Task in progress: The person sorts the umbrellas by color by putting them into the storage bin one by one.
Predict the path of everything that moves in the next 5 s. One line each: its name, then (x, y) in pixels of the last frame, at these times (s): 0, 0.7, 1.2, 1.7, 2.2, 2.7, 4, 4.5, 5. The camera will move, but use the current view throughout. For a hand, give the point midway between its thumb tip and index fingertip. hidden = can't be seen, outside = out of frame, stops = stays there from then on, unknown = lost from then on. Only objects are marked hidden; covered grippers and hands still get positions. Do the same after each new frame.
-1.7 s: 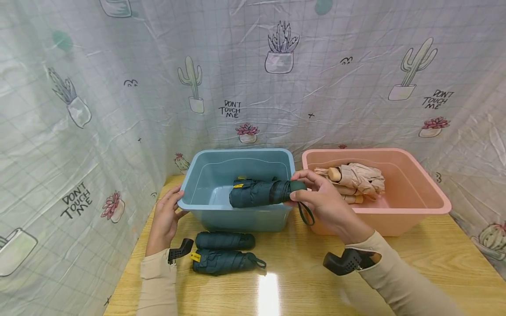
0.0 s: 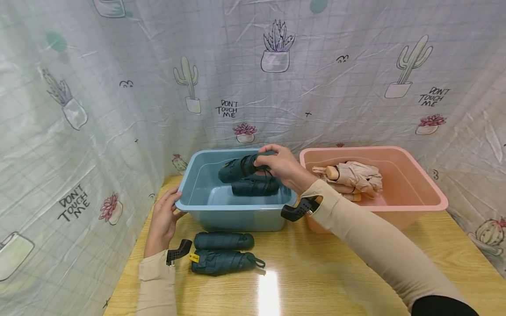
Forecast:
dark green folded umbrella: (242, 169) (240, 170) (239, 170) (242, 170) (245, 172) (246, 175) (263, 203) stops
right hand: (254, 158) (248, 159) (246, 159) (248, 158) (252, 160) (259, 157) (250, 175) (252, 201) (247, 238)

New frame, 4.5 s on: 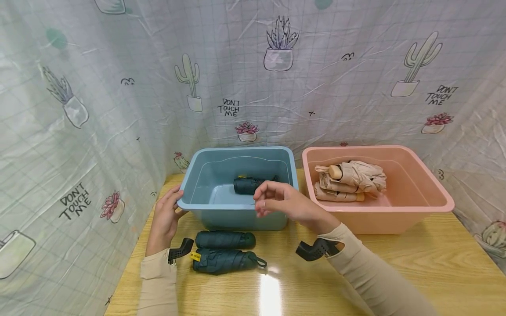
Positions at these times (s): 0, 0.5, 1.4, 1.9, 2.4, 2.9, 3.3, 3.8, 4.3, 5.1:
dark green folded umbrella: (225, 261) (225, 261) (225, 261) (225, 262) (225, 264) (225, 263) (226, 261) (229, 266) (233, 264) (239, 257)
right hand: (255, 204) (250, 240) (246, 260) (244, 267) (243, 269) (241, 267) (241, 260) (244, 258) (247, 256) (253, 248)

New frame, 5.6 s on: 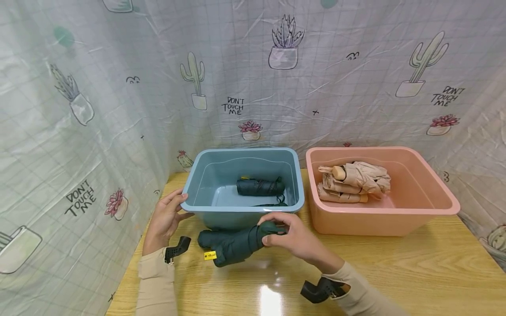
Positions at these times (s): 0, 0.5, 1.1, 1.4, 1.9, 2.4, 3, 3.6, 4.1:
dark green folded umbrella: (245, 243) (246, 235) (249, 215) (250, 204) (249, 183) (248, 173) (240, 165) (229, 173) (235, 179)
right hand: (259, 233) (264, 221) (271, 202) (274, 191) (274, 173) (259, 161) (244, 152) (231, 161) (235, 165)

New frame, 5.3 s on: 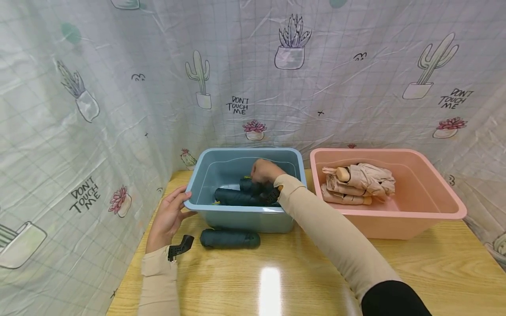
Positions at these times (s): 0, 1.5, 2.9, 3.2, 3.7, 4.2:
right hand: (254, 180) (244, 229) (256, 240) (253, 241) (247, 247) (245, 251)

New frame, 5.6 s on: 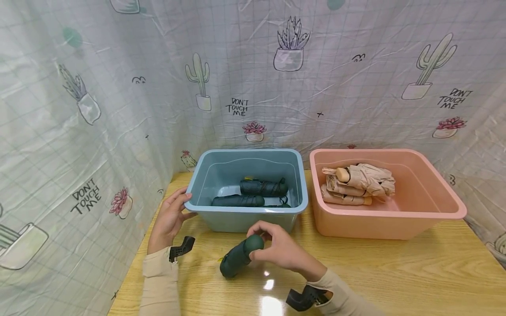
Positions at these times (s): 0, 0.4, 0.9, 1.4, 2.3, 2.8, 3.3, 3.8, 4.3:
dark green folded umbrella: (241, 255) (241, 247) (239, 236) (240, 223) (238, 188) (237, 175) (231, 171) (229, 174) (230, 178)
right hand: (248, 250) (250, 241) (250, 229) (256, 213) (261, 184) (255, 171) (241, 165) (231, 163) (232, 168)

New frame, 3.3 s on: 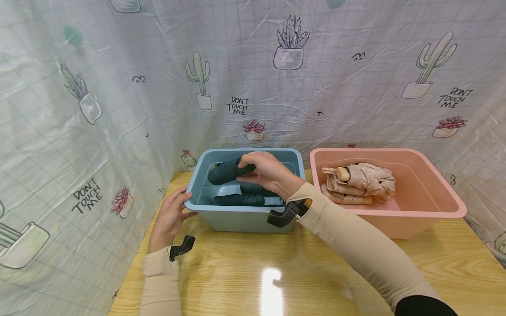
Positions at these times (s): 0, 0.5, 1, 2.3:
dark green folded umbrella: (231, 170) (229, 173) (230, 176) (242, 189)
right hand: (241, 164) (231, 162) (232, 167) (244, 157)

